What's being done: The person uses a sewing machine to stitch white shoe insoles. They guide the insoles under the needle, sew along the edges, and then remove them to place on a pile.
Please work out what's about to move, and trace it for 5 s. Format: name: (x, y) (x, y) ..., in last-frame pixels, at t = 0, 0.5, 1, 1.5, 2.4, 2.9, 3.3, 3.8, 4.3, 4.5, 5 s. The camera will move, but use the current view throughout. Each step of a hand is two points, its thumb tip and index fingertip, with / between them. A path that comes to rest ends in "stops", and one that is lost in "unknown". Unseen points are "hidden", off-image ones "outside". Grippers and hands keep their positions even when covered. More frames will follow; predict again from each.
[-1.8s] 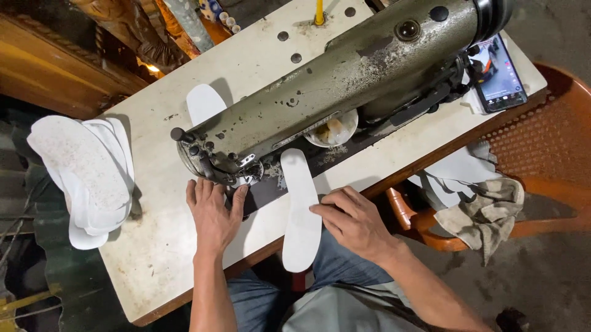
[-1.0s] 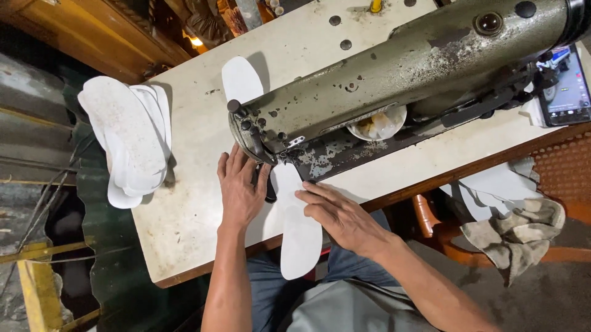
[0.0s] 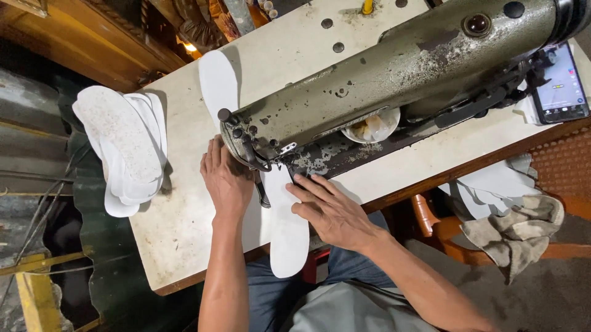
white shoe insole: (220, 94) (180, 133) (103, 145) stops
white shoe insole: (287, 219) (282, 216) (279, 217) (287, 209) (284, 204) (282, 199) (282, 195) (281, 192) (279, 189) (279, 186) (277, 184)
left hand: (246, 168)/(231, 140) (158, 176)/(161, 173) (117, 196)/(93, 196) (297, 244)/(282, 207) (304, 255)/(279, 205) (304, 250)/(278, 203) (301, 246)/(277, 201) (294, 240)/(278, 204) (290, 236)/(278, 204) (287, 234)/(278, 205) (288, 228)/(276, 201)
right hand: (304, 211)/(297, 212) (308, 224)/(286, 209) (301, 234)/(283, 206) (308, 220)/(290, 199) stops

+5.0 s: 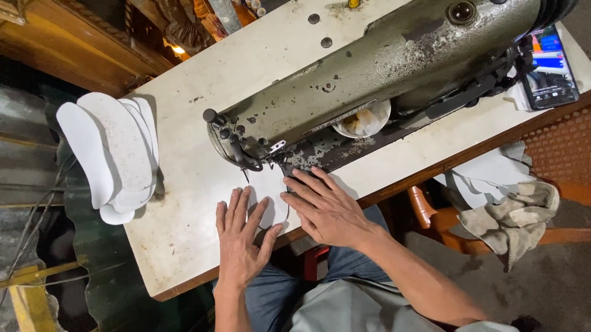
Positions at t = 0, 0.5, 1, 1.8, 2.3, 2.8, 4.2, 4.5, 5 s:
white shoe insole: (268, 183) (268, 181) (265, 179) (265, 179) (265, 179) (263, 179) (253, 176) stops
left hand: (280, 226)/(268, 199) (281, 222)/(265, 193) (273, 215)/(262, 192) (275, 210)/(255, 173) (271, 206)/(252, 173) (267, 200)/(249, 169) (273, 185)/(249, 148) (272, 183)/(248, 150) (266, 184)/(250, 157)
right hand: (297, 213)/(280, 195) (288, 198)/(284, 173) (289, 198)/(282, 172) (289, 197)/(282, 180) (290, 196)/(282, 178) (290, 196)/(280, 179) (285, 192)/(275, 175) stops

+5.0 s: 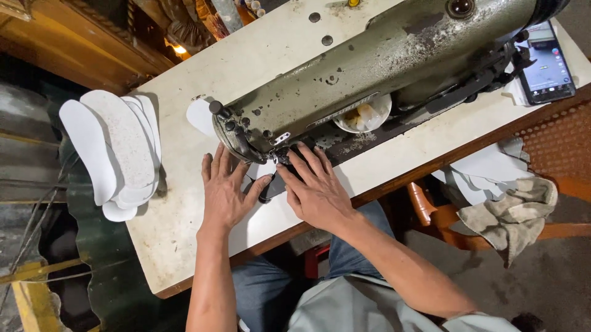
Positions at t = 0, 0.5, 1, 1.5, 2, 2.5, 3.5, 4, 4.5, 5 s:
white shoe insole: (259, 171) (211, 145) (215, 158) (219, 170) (229, 182) (240, 189) (259, 207) (266, 205) (270, 201) (273, 198)
left hand: (269, 179)/(252, 152) (271, 177)/(247, 163) (265, 180)/(240, 163) (259, 183)/(239, 168) (259, 196)/(241, 179) (251, 210)/(236, 193) (276, 263)/(261, 245) (279, 259)/(271, 245) (295, 251)/(283, 224) (303, 242)/(286, 217)

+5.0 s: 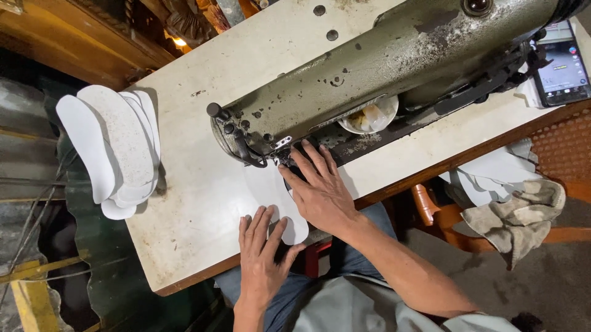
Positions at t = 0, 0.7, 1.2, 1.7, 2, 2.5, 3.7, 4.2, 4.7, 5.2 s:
white shoe insole: (273, 199) (275, 192) (274, 188) (273, 183) (273, 182) (272, 178) (274, 174) (275, 174) (272, 175) (270, 175)
left hand: (303, 244)/(286, 219) (310, 233)/(290, 213) (308, 229)/(290, 209) (305, 224)/(288, 204) (305, 221)/(289, 201) (301, 215)/(286, 197) (296, 204)/(281, 186) (289, 201)/(275, 181) (285, 200)/(270, 178) (280, 196)/(264, 173)

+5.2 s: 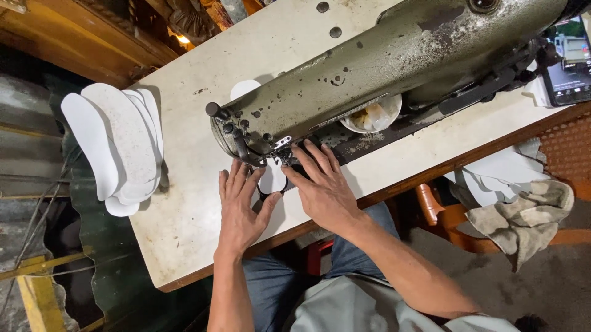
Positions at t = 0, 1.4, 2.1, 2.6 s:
left hand: (281, 195)/(265, 171) (275, 186)/(258, 155) (275, 181)/(256, 158) (271, 175)/(255, 166)

